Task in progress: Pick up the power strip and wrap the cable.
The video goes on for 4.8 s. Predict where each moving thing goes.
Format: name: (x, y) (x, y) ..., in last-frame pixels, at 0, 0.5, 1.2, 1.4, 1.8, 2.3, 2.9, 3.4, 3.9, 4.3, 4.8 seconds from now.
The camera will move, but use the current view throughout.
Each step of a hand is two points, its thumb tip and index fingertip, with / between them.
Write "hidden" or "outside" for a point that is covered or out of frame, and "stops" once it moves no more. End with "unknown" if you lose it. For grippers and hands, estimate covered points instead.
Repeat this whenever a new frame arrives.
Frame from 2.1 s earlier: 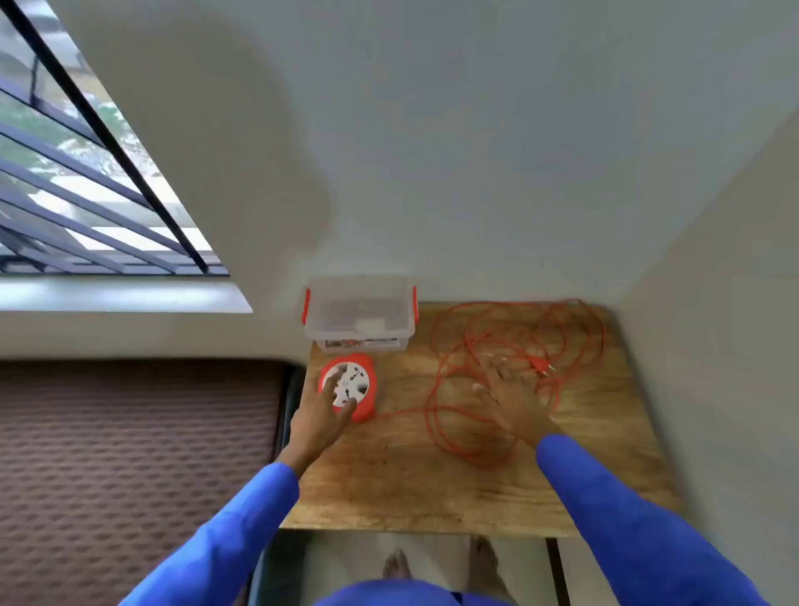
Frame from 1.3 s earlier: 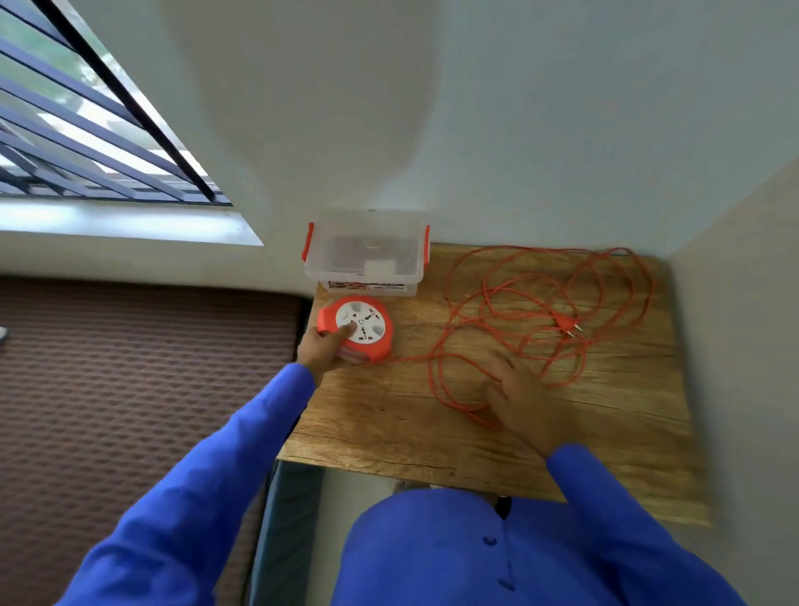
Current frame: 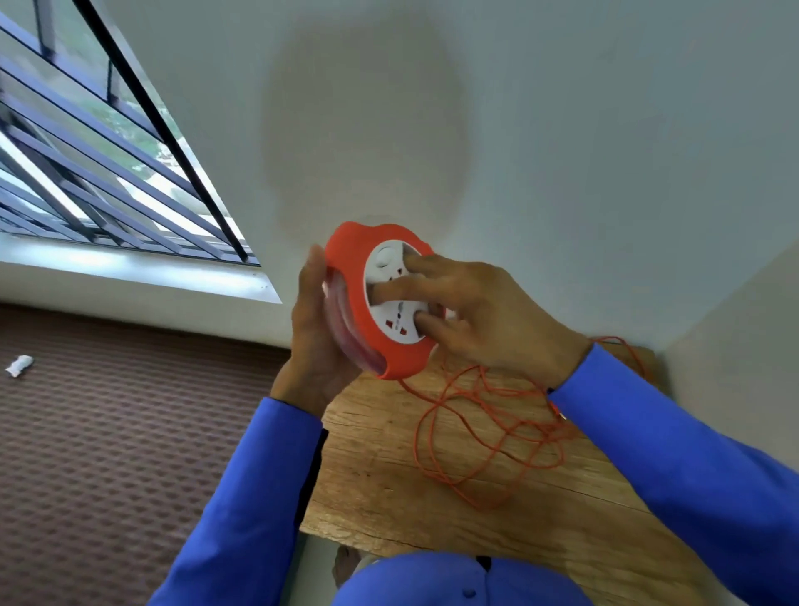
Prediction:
orange and white round power strip reel with cable: (385, 299) (411, 307) (407, 303) (400, 305) (419, 292) (417, 276) (422, 288) (416, 291) (418, 298) (422, 291) (408, 295)
left hand: (343, 239)/(417, 243) (403, 272)/(442, 238) (411, 263)/(433, 235) (390, 260)/(427, 234) (417, 251)/(450, 228) (422, 241)/(449, 214) (424, 256)/(444, 220) (417, 259)/(454, 243) (421, 263)/(447, 237) (441, 287)/(436, 276) (396, 258)/(435, 239)
right hand: (426, 313)/(376, 286) (410, 319)/(399, 252) (427, 293)/(426, 281) (447, 332)/(401, 303) (418, 291)/(424, 254) (449, 249)/(449, 281) (425, 276)/(435, 255) (445, 264)/(446, 304) (421, 309)/(423, 256) (445, 257)/(447, 319) (439, 319)/(405, 278)

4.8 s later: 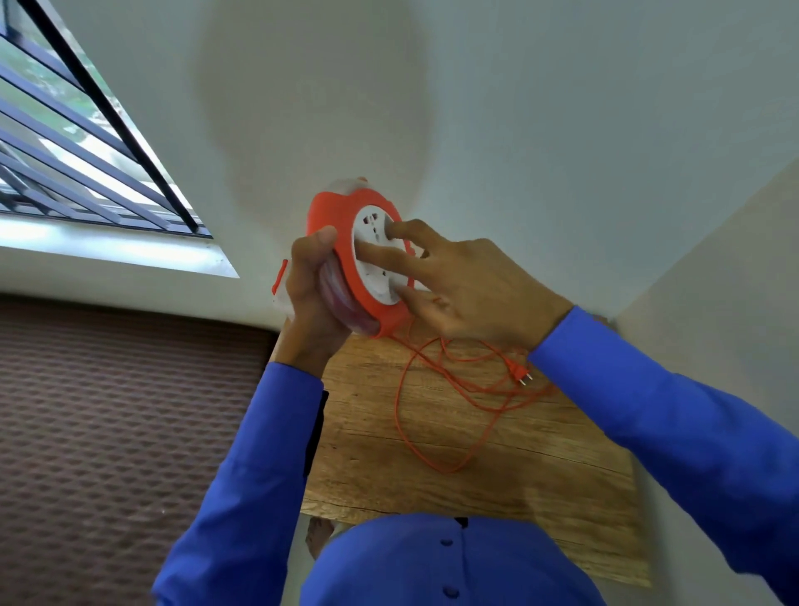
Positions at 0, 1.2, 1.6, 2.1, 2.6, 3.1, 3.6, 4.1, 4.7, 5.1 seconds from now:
orange and white round power strip reel with cable: (363, 260) (394, 267) (402, 270) (387, 270) (400, 270) (391, 258) (405, 263) (408, 266) (406, 279) (416, 273)
left hand: (347, 217)/(391, 200) (391, 229)/(426, 203) (403, 238)/(436, 223) (391, 237)/(413, 209) (412, 249)/(431, 225) (392, 228)/(420, 207) (408, 229)/(434, 200) (437, 271)/(423, 239) (424, 259)/(438, 247) (441, 276)/(428, 238)
right hand: (398, 286)/(361, 243) (421, 291)/(391, 246) (422, 219)/(438, 295) (421, 301)/(390, 257) (418, 224)/(431, 274) (419, 267)/(407, 229) (412, 270)/(419, 219) (436, 241)/(429, 306) (427, 301)/(418, 245) (445, 228)/(441, 296)

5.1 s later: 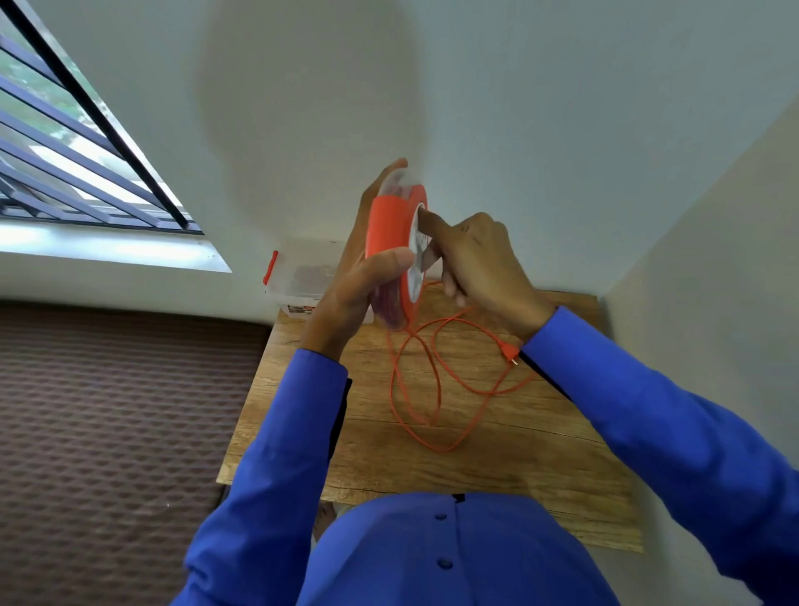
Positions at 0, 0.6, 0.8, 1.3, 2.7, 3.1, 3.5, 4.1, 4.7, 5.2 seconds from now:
orange and white round power strip reel with cable: (397, 250) (383, 244) (397, 240) (390, 230) (377, 240) (387, 243) (397, 236) (388, 243) (401, 250) (406, 230)
left hand: (418, 248)/(409, 217) (383, 213)/(420, 196) (403, 206)/(433, 186) (417, 225)/(402, 198) (380, 211)/(405, 179) (387, 205)/(421, 185) (416, 215)/(427, 216) (379, 203)/(422, 194) (390, 208)/(437, 196) (424, 225)/(415, 196)
right hand: (422, 204)/(424, 272) (410, 272)/(391, 217) (410, 258)/(410, 199) (420, 204)/(421, 273) (406, 226)/(404, 230) (407, 259)/(393, 208) (416, 189)/(427, 252) (420, 257)/(386, 218) (433, 264)/(395, 239) (429, 186)/(433, 254)

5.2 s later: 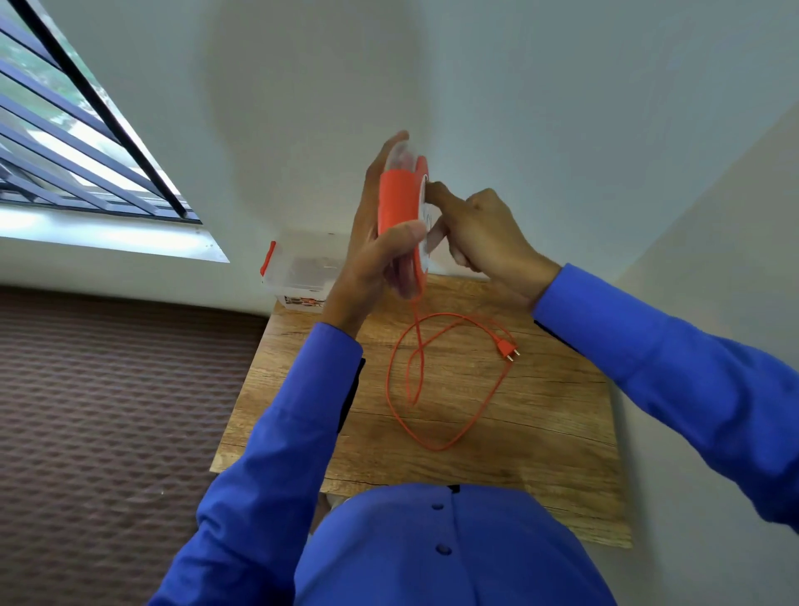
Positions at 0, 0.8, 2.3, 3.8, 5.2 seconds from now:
orange and white round power strip reel with cable: (403, 222) (393, 231) (419, 213) (405, 231) (409, 231)
left hand: (422, 217)/(414, 188) (407, 196)/(436, 183) (460, 209)/(446, 195) (430, 233)/(419, 202) (455, 243)/(431, 236)
right hand: (427, 178)/(431, 247) (406, 245)/(407, 191) (444, 165)/(445, 238) (433, 194)/(425, 265) (438, 218)/(435, 280)

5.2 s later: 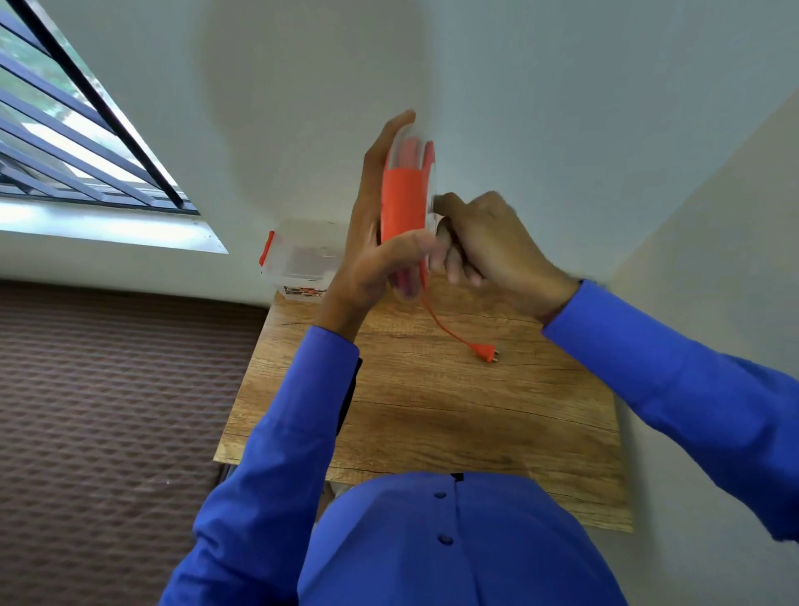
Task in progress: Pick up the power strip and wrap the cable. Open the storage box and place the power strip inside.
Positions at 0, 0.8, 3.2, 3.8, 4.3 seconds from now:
orange and white round power strip reel with cable: (407, 215) (401, 222) (385, 270) (389, 315) (378, 300)
left hand: (454, 225)/(430, 221) (402, 182)/(440, 166) (405, 264)/(394, 228) (284, 293)/(288, 276) (266, 246)/(264, 259)
right hand: (437, 202)/(434, 264) (416, 242)/(408, 180) (415, 267)/(413, 298) (388, 325)/(394, 303) (365, 242)/(375, 246)

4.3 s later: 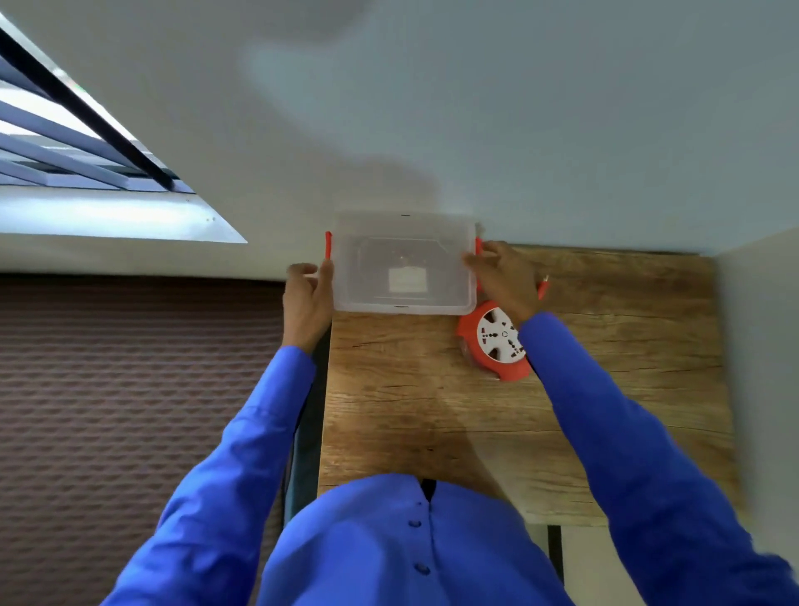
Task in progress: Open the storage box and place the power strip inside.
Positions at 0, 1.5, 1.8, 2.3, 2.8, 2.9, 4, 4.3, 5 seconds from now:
orange and white round power strip reel with cable: (498, 339) (498, 339) (498, 339) (501, 338) (518, 339) (539, 320) (391, 288) (382, 284) (382, 284)
clear plastic storage box lid: (403, 262) (369, 249) (320, 287) (273, 293) (275, 287) (264, 284) (331, 261) (375, 276) (395, 287)
left hand: (330, 262)/(324, 273) (310, 249)/(319, 263) (258, 269)/(285, 276) (226, 303)/(258, 308) (232, 308)/(261, 315) (231, 306)/(258, 313) (284, 280)/(316, 285) (281, 251)/(301, 279) (328, 270)/(309, 260)
right hand: (470, 252)/(474, 249) (430, 206)/(457, 198) (362, 259)/(389, 237) (483, 342)/(521, 321) (530, 332)/(544, 321) (557, 316)/(572, 307) (399, 297)/(409, 283) (442, 258)/(428, 276) (467, 285)/(476, 310)

